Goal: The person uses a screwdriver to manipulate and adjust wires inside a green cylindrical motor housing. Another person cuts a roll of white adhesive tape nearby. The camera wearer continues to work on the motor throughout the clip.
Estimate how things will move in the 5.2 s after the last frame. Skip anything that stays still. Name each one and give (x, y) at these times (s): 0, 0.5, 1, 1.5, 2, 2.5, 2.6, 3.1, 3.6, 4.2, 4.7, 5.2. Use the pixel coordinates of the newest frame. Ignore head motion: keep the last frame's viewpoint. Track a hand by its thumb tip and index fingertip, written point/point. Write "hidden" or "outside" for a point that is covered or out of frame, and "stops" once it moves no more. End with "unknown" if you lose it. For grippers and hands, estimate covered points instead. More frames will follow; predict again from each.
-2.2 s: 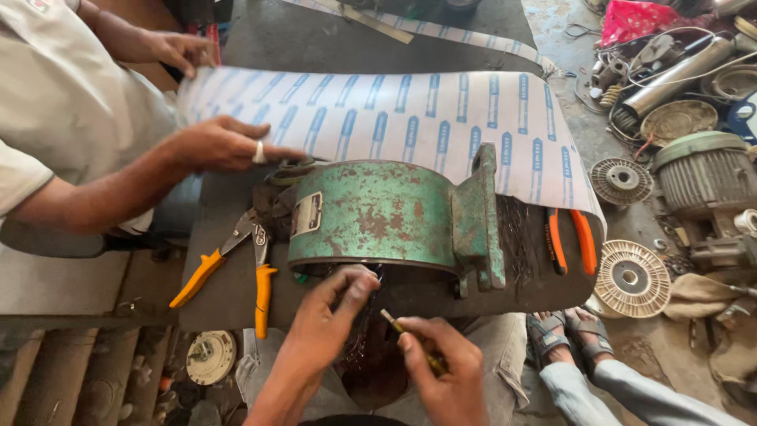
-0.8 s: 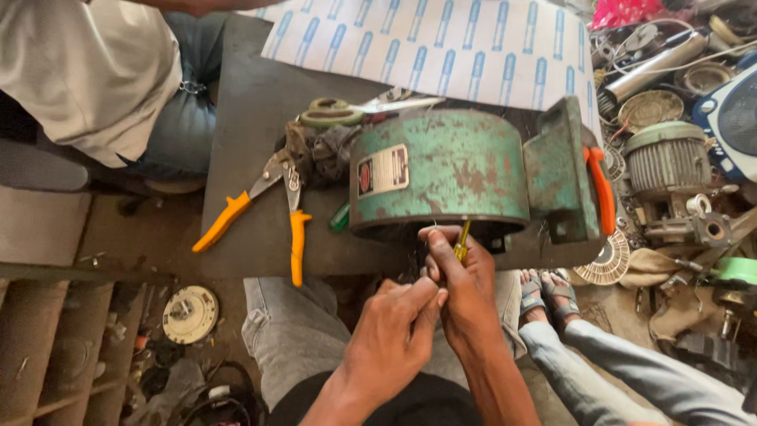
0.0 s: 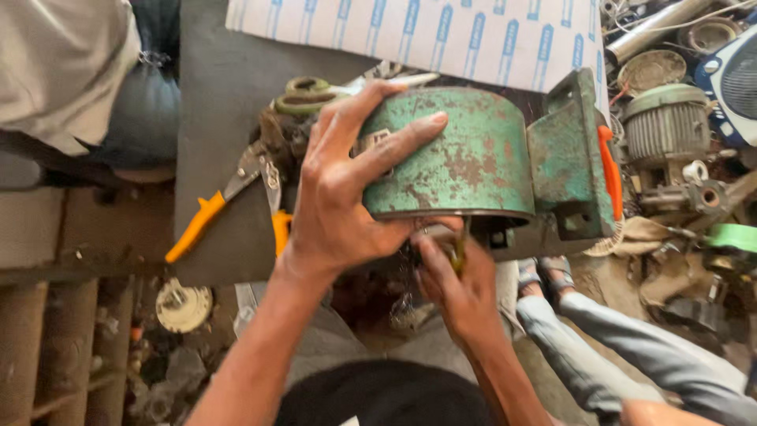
green cylindrical motor housing: (450, 156) (454, 176) (456, 156) (455, 151) (459, 147) (463, 150) (460, 145) (462, 169) (449, 173) stops
small yellow screwdriver: (459, 251) (471, 288) (490, 263) (490, 263) (487, 270) (500, 274) (504, 251) (482, 295) hidden hidden hidden hidden
orange and black pliers: (609, 163) (609, 163) (609, 163) (609, 163) (609, 163) (609, 163) (609, 163) (609, 163) (609, 163) (579, 187) (602, 216) (466, 267)
left hand: (458, 221)/(440, 127) (470, 251)/(419, 174) (470, 268)/(442, 207) (477, 239)/(442, 169) (474, 237)/(437, 163) (466, 243)/(430, 175) (466, 239)/(430, 170) (477, 258)/(439, 173) (461, 402)/(470, 363) (484, 268)/(442, 251) (499, 272)/(467, 278) (455, 268)/(434, 294)
right hand: (433, 263)/(424, 262) (448, 277)/(458, 287) (471, 258)/(456, 251) (467, 245)/(458, 257) (462, 264)/(454, 268) (487, 254)/(474, 246) (484, 236)/(468, 234) (457, 270)/(448, 274) (442, 365)/(448, 332) (584, 232)/(606, 218) (632, 249)/(609, 250) (513, 309)/(483, 288)

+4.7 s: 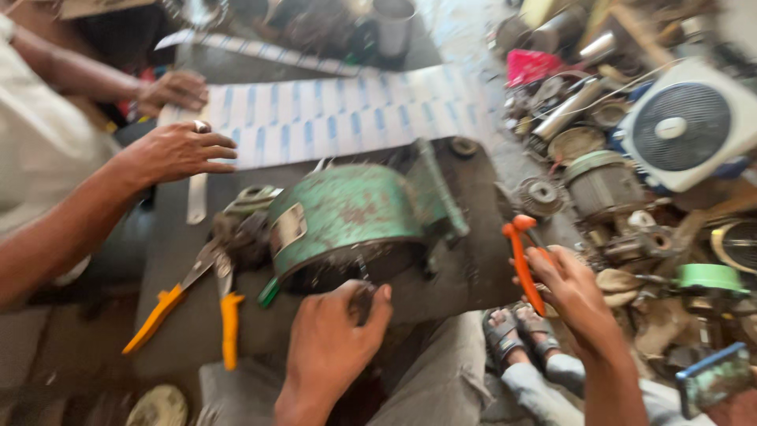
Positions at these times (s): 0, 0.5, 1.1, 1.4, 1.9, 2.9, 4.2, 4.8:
orange and black pliers: (522, 237) (398, 303) (384, 304) (389, 300) (389, 295) (384, 305) (460, 396) (513, 239)
thin wire strand: hidden (351, 271) (340, 280) (340, 282) (340, 283) (338, 303) outside hidden
left hand: (390, 284)/(372, 298) (349, 286)/(339, 315) (341, 295)/(333, 323) (339, 302)/(331, 328) (339, 312)/(329, 340) (331, 348)/(322, 372) outside (337, 404)/(318, 419)
right hand: (536, 257)/(526, 264) (434, 327)/(415, 316) (393, 336)/(411, 327) (410, 321)/(403, 312) (399, 332)/(414, 328) (398, 346)/(404, 323) (493, 413)/(474, 382) (515, 267)/(530, 257)

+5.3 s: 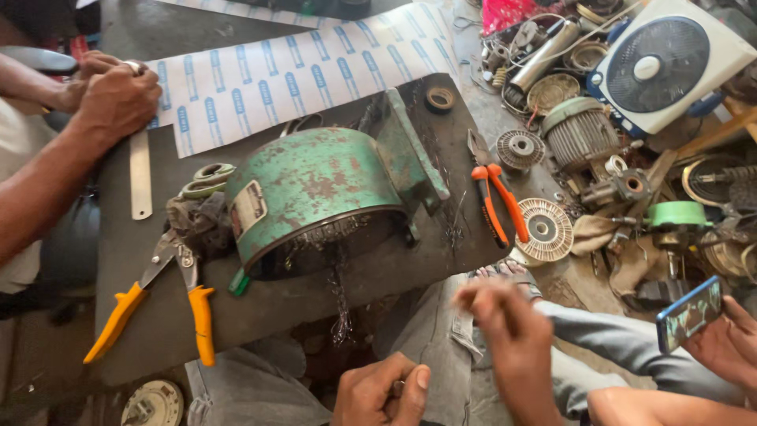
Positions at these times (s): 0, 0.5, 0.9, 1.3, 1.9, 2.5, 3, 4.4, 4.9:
small yellow screwdriver: (397, 388) (429, 376) (413, 365) (394, 352) (340, 246) (398, 302) (446, 417) (513, 261) (446, 296)
left hand: (425, 371)/(412, 392) (453, 379)/(447, 373) (428, 379)/(419, 385) (352, 365)/(378, 322) (331, 281)/(311, 241) (333, 282)/(344, 292) (393, 396)/(394, 375) (312, 367)/(318, 343) (309, 326)/(307, 309)
right hand: (478, 302)/(468, 297) (506, 268)/(513, 255) (440, 202)/(446, 193) (388, 365)/(388, 339) (354, 250)/(350, 241) (413, 311)/(400, 302) (449, 397)/(416, 363) (497, 249)/(500, 239) (424, 282)/(436, 267)

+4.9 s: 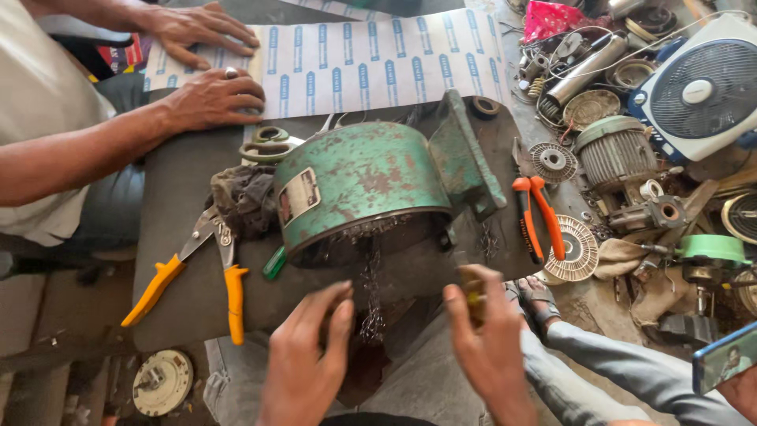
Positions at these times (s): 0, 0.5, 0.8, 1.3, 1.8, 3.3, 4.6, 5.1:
small yellow screwdriver: (474, 298) (391, 266) (403, 265) (462, 312) (491, 324) (612, 335) (394, 267) (393, 264)
left hand: (336, 313)/(334, 296) (373, 270)/(365, 256) (380, 264)/(369, 263) (394, 318)/(387, 317) (390, 362)/(385, 361) (298, 328)/(295, 319) (360, 275)/(348, 247) (357, 275)/(345, 248)
right hand: (453, 281)/(465, 268) (382, 262)/(381, 250) (400, 267)/(398, 257) (435, 297)/(441, 283) (449, 316)/(453, 303) (585, 307)/(591, 296) (380, 257)/(384, 249) (382, 254)/(386, 248)

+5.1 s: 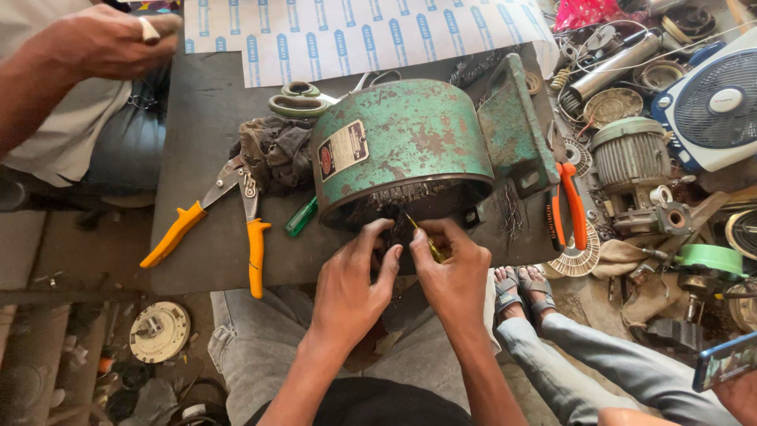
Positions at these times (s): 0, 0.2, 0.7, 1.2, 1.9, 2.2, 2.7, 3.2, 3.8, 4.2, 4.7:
small yellow screwdriver: (429, 244) (429, 246) (431, 239) (439, 247) (442, 273) (458, 273) (440, 231) (484, 290) (589, 307) (620, 325) (744, 341)
left hand: (395, 250)/(386, 221) (397, 250)/(387, 222) (400, 253)/(392, 224) (411, 253)/(400, 221) (411, 250)/(409, 232) (408, 258)/(393, 281) (424, 284)/(418, 289) (444, 387)/(444, 384) (406, 398)/(381, 403) (415, 386)/(395, 383) (329, 73)/(324, 70)
right hand: (419, 232)/(423, 228) (420, 233)/(422, 230) (420, 228)/(420, 225) (431, 235)/(434, 226) (434, 269)/(432, 258) (453, 274)/(450, 265) (412, 232)/(399, 235) (464, 299)/(452, 296) (561, 287)/(558, 278) (585, 300)/(589, 293) (715, 298)/(714, 304)

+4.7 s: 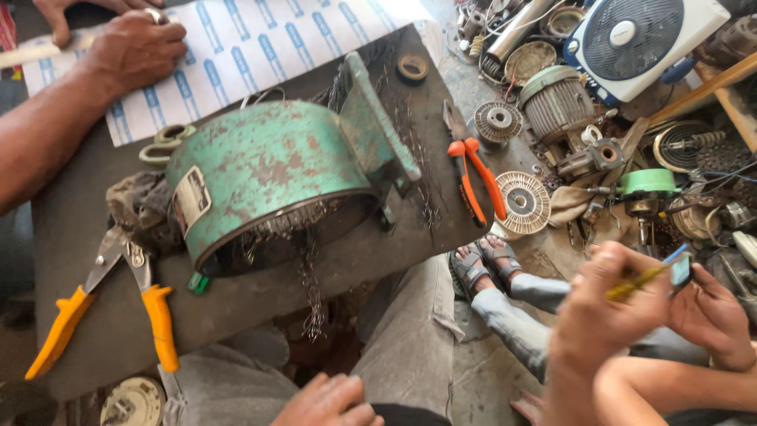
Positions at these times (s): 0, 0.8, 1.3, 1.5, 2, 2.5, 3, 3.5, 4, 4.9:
small yellow screwdriver: (636, 282) (488, 233) (455, 239) (415, 244) (306, 258) (291, 258) (308, 263) (414, 300) (464, 286) (499, 271)
left hand: (196, 107)/(190, 105) (169, 58)/(168, 59) (292, 337)/(299, 318) (278, 335)/(273, 310) (287, 303)/(269, 264) (288, 301)/(265, 259) (281, 308)/(258, 259) (301, 318)/(291, 279) (399, 395)/(388, 392) (329, 380)/(335, 384)
right hand: (604, 245)/(606, 251) (471, 203)/(478, 211) (433, 219)/(448, 204) (408, 256)/(402, 231) (288, 247)/(289, 230) (284, 263)/(284, 247) (280, 244)/(288, 236) (377, 275)/(383, 268) (437, 256)/(432, 258) (475, 253)/(465, 259)

